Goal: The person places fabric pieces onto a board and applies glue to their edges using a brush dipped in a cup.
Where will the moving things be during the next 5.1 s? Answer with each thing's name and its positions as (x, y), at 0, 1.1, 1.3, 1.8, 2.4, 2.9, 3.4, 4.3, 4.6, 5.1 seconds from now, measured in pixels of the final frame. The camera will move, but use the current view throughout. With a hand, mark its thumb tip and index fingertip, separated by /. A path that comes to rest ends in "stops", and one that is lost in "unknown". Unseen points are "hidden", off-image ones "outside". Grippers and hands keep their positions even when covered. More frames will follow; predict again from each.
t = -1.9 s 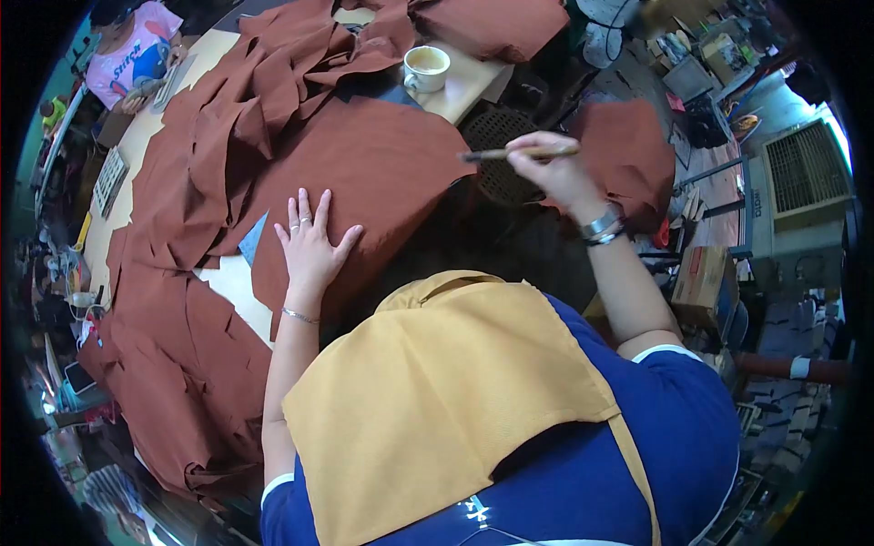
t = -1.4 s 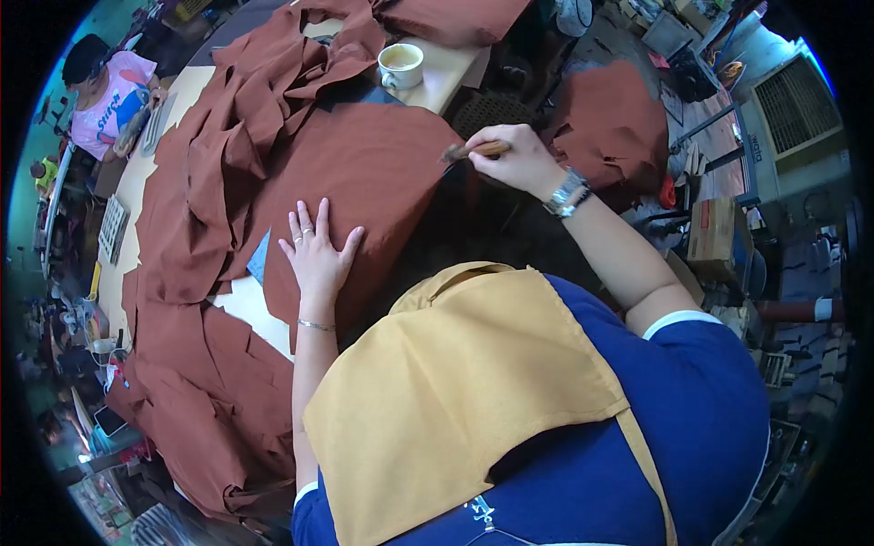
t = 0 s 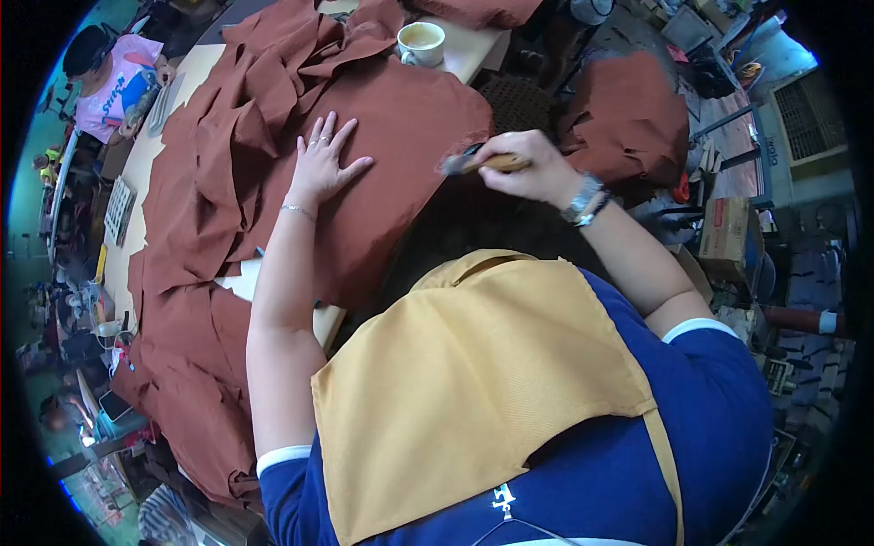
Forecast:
wooden-handled glue brush: (486, 162) (468, 188) (419, 221) (436, 215) (385, 244) (393, 241) (398, 223) (330, 191) (335, 189) (363, 170)
rust-brown fabric piece: (389, 171) (372, 166) (372, 166) (372, 166) (372, 166) (357, 188) (343, 176) outside outside (391, 470)
left hand: (369, 162)/(351, 120) (361, 214)/(322, 177) (359, 210)/(322, 173) (361, 207)/(323, 168) (360, 193)/(331, 150) (318, 210)/(262, 211) (299, 203)/(279, 214) outside outside (415, 490)/(427, 489)
right hand: (490, 169)/(486, 160) (472, 195)/(466, 184) (423, 229)/(415, 217) (441, 221)/(431, 209) (391, 253)/(382, 242) (408, 247)/(394, 242) (407, 222)/(391, 221) (340, 192)/(323, 192) (343, 190)/(326, 188) (370, 172)/(357, 168)

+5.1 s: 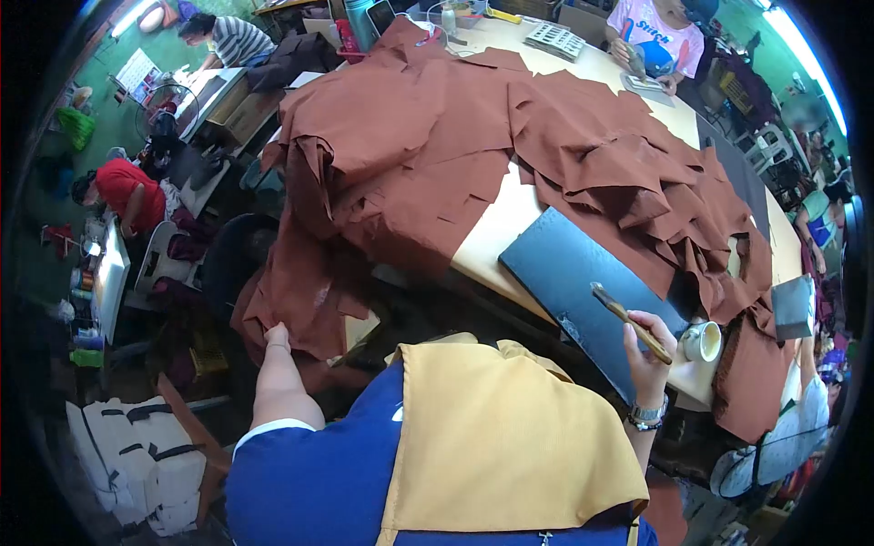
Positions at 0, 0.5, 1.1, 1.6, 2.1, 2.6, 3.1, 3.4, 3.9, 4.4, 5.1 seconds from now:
wooden-handled glue brush: (631, 322) (624, 340) (666, 396) (650, 349) (612, 326) (680, 326) (753, 419) (731, 453) (710, 449) (696, 423) (731, 355)
rust-brown fabric piece: (300, 300) (368, 290) (368, 290) (368, 290) (368, 290) (368, 290) (368, 290) (368, 290) (368, 290) hidden hidden
rust-brown fabric piece: (366, 116) (364, 114) (474, 155) (581, 294) (569, 301) (599, 326) (644, 395) (623, 391) (579, 356) (617, 325) (619, 325)
left hand: (274, 318)/(271, 329) (394, 152)/(387, 136) (494, 105)/(499, 112) (605, 247)/(607, 249) (555, 294)/(569, 259) (613, 318)/(642, 289) (594, 355)/(598, 345) (557, 317)/(571, 314) (492, 240)/(493, 240) (574, 319)/(595, 287) unknown
right hand: (629, 328)/(633, 318) (622, 343)/(626, 333) (660, 391)/(663, 380) (605, 344)/(642, 343) (582, 327)/(604, 324) (650, 362)/(664, 351) (714, 425)/(728, 425) (700, 452)/(707, 458) (682, 447)/(692, 455) (688, 414)/(695, 414) (727, 348)/(729, 349)

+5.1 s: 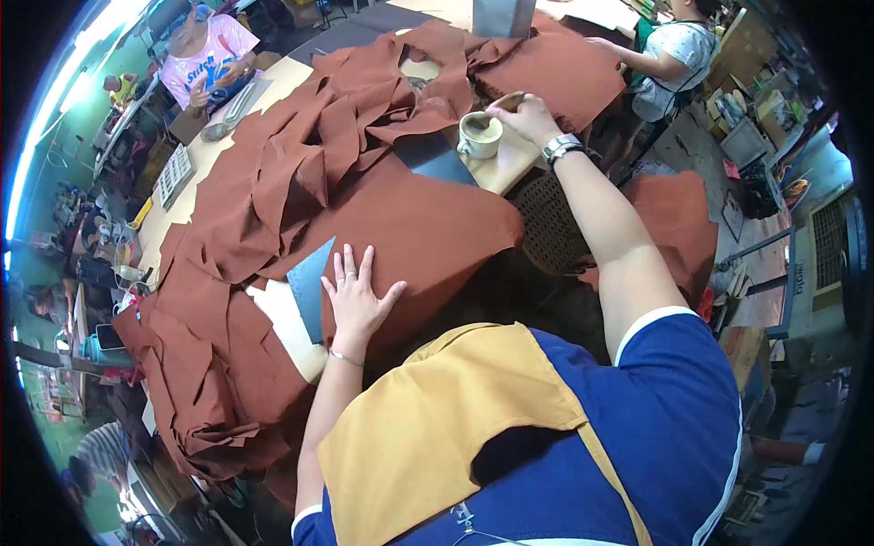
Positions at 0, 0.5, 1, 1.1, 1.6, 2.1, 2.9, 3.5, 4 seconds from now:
wooden-handled glue brush: (501, 108) (533, 175) (528, 259) (538, 255) (508, 260) (530, 260) (497, 271) (436, 299) (447, 301)
rust-brown fabric piece: (410, 239) (410, 239) (410, 239) (410, 239) (424, 235) (436, 232) (419, 228) stops
right hand: (490, 112)/(495, 108) (527, 179)/(525, 175) (532, 264)/(535, 257) (547, 258)/(549, 251) (511, 265)/(510, 256) (533, 264)/(531, 253) (503, 277)/(502, 265) (435, 306)/(432, 294) (451, 306)/(448, 294)

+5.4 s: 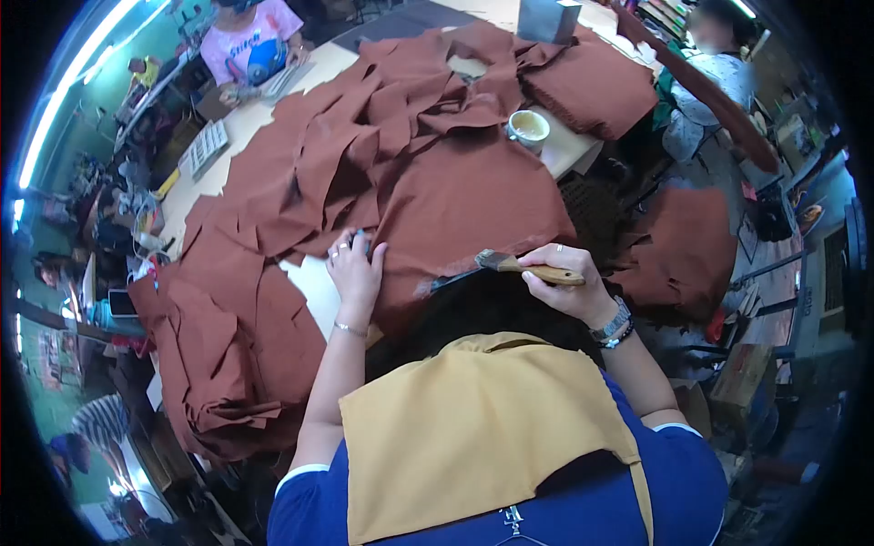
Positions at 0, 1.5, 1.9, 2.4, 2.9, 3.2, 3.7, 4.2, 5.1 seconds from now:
wooden-handled glue brush: (530, 269) (633, 200) (592, 177) (596, 188) (519, 195) (523, 196) (563, 124) (563, 122) (573, 251)
rust-brown fabric piece: (464, 212) (425, 85) stops
rust-brown fabric piece: hidden (196, 343) (189, 361) (216, 346) (380, 256) (410, 245) (447, 224) (447, 224) (460, 228)
left hand: (382, 247)/(361, 233) (445, 216)/(439, 204) (235, 335)/(218, 329) (241, 219)/(232, 212) (400, 271)/(378, 240) (390, 296)/(372, 257) unknown
right hand: (530, 276)/(528, 263) (637, 200)/(630, 193) (592, 178)/(580, 166) (592, 188)/(582, 176) (497, 219)/(504, 196) (517, 225)/(520, 214) (561, 128)/(561, 122) (563, 126)/(564, 118) (577, 258)/(578, 248)

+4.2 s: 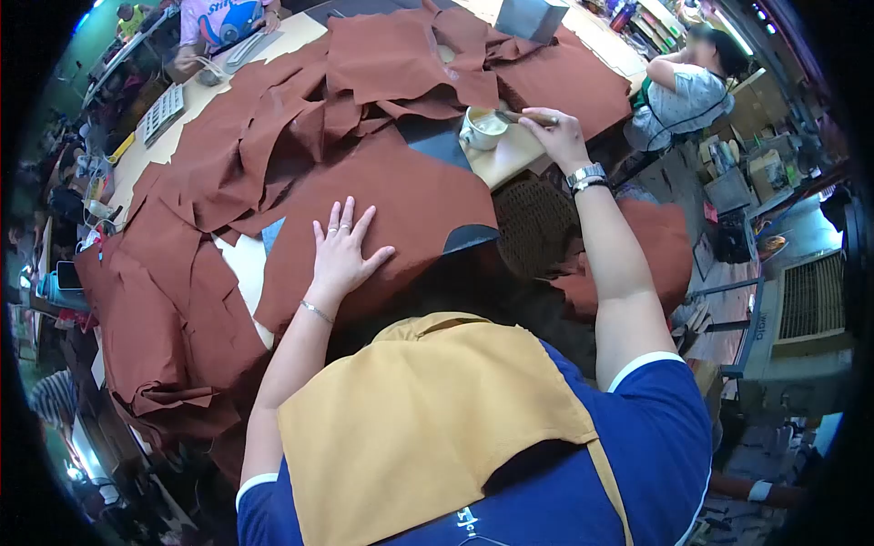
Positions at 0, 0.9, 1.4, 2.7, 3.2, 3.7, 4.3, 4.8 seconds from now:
wooden-handled glue brush: (523, 119) (514, 255) (513, 248) (498, 258) (478, 263) (428, 281) (388, 286) (398, 289)
rust-brown fabric piece: (380, 216) (395, 219) (403, 221) (395, 211) stops
right hand: (522, 123)/(525, 115) (517, 262)/(520, 252) (513, 255)/(515, 244) (500, 269)/(501, 257) (476, 272)/(475, 259) (430, 290)/(429, 278) (390, 296)/(386, 282) (404, 299)/(399, 287)

